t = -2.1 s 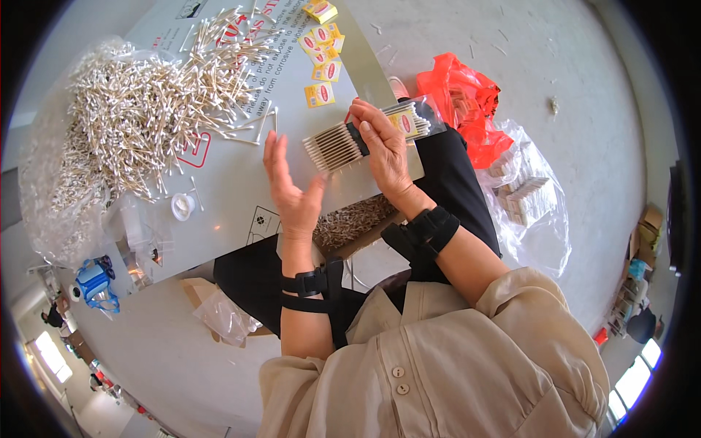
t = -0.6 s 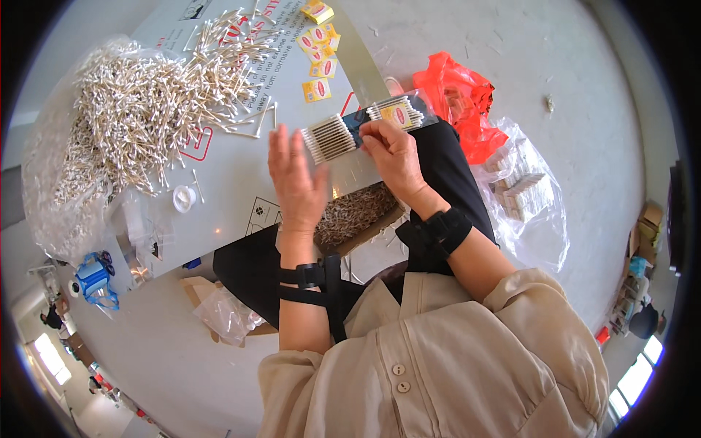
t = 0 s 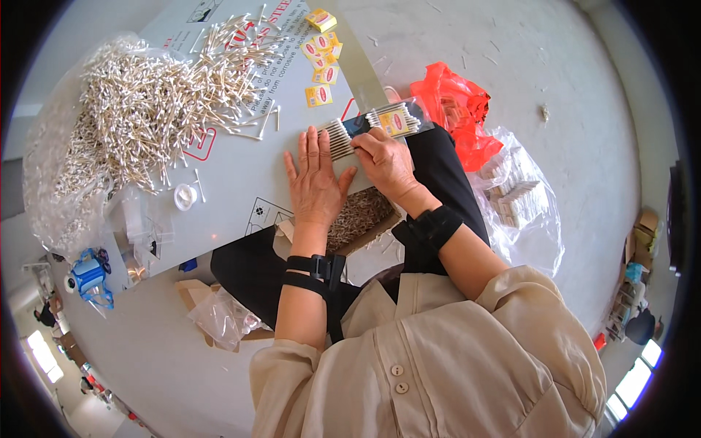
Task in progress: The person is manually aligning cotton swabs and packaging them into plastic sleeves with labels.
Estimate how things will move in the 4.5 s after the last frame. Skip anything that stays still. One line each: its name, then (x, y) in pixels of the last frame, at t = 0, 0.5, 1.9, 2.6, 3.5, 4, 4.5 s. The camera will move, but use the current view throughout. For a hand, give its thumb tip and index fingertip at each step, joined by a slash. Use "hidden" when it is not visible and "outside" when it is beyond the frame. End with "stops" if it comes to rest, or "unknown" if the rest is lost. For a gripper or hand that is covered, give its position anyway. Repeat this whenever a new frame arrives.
row of aligned cotton swabs: (330, 140) (329, 138) (330, 142) (331, 143) (333, 143) (334, 141) (362, 133)
right hand: (359, 150)/(356, 146) (357, 151)/(358, 146) (354, 138)/(348, 128) (351, 161)/(331, 128) (352, 154)/(339, 135) (388, 125)/(379, 100) unknown

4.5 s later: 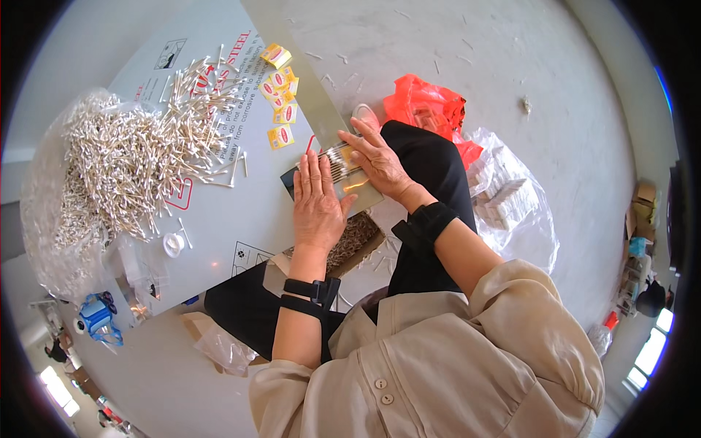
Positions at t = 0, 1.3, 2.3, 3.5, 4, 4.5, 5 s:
row of aligned cotton swabs: (330, 165) (340, 161) (345, 158) (347, 156) hidden hidden hidden
left hand: (354, 194)/(322, 157) (324, 150)/(313, 130) (317, 155)/(306, 137) (324, 167)/(309, 145) (239, 179)/(228, 168) (278, 211)/(277, 211) (226, 182)/(221, 174)

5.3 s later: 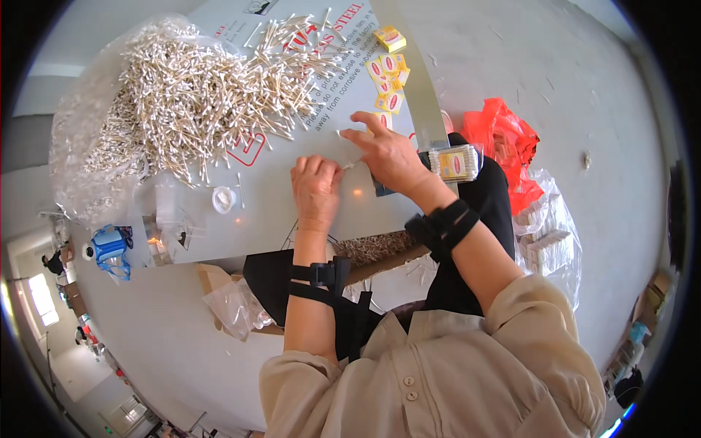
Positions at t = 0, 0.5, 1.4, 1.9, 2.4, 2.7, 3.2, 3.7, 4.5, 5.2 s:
small bunch of cotton swabs: (346, 164) (349, 179) (368, 183) stops
single cotton swab: (241, 191) (241, 191) (241, 191) (241, 191) (241, 191) (238, 188) (337, 165) (335, 166) hidden hidden
handful of loose cotton swabs: hidden hidden hidden hidden hidden hidden hidden (286, 125) (322, 153) (336, 157)
left hand: (337, 173)/(334, 170) (320, 175)/(322, 169) (341, 194)/(337, 180) (332, 165)/(332, 141) (289, 184)/(276, 174) (258, 195)/(241, 198) (312, 169)/(311, 159) (285, 134)/(285, 130) (310, 186)/(315, 176) (319, 159)/(317, 150)
right hand: (366, 151)/(353, 134) (355, 162)/(362, 156) (377, 161)/(379, 158) (386, 152)/(374, 141) (393, 161)/(392, 155) (389, 166)/(388, 161) (388, 167)/(388, 162) (388, 170)/(388, 163) (359, 147)/(359, 138) (370, 147)/(370, 146)

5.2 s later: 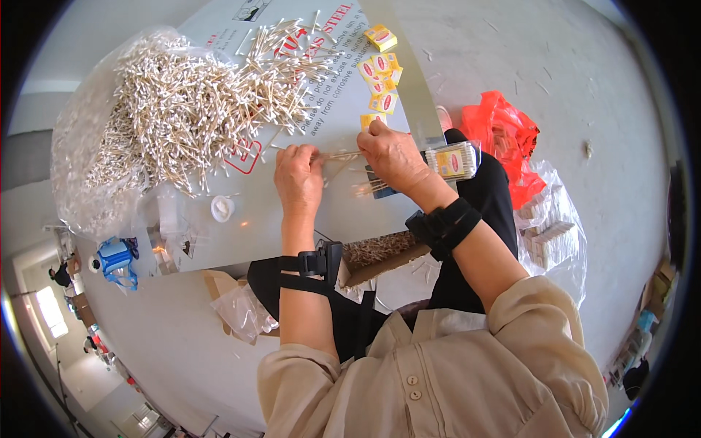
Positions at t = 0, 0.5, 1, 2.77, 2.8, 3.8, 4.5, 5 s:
single cotton swab: hidden hidden hidden hidden hidden (365, 222) (369, 205) (371, 201)
left hand: (318, 162)/(316, 154) (319, 152)/(317, 150) (324, 154)/(323, 152) (328, 201)/(328, 199) (330, 200)/(329, 198) (339, 182)/(338, 178) (356, 204)/(358, 198) (349, 170)/(350, 161)
right hand: (368, 148)/(368, 147) (381, 152)/(383, 153) (380, 157)/(384, 156) (411, 264)/(406, 262) (411, 264)/(405, 262) (378, 239)/(369, 227) (378, 238)/(364, 217) (381, 238)/(366, 218)

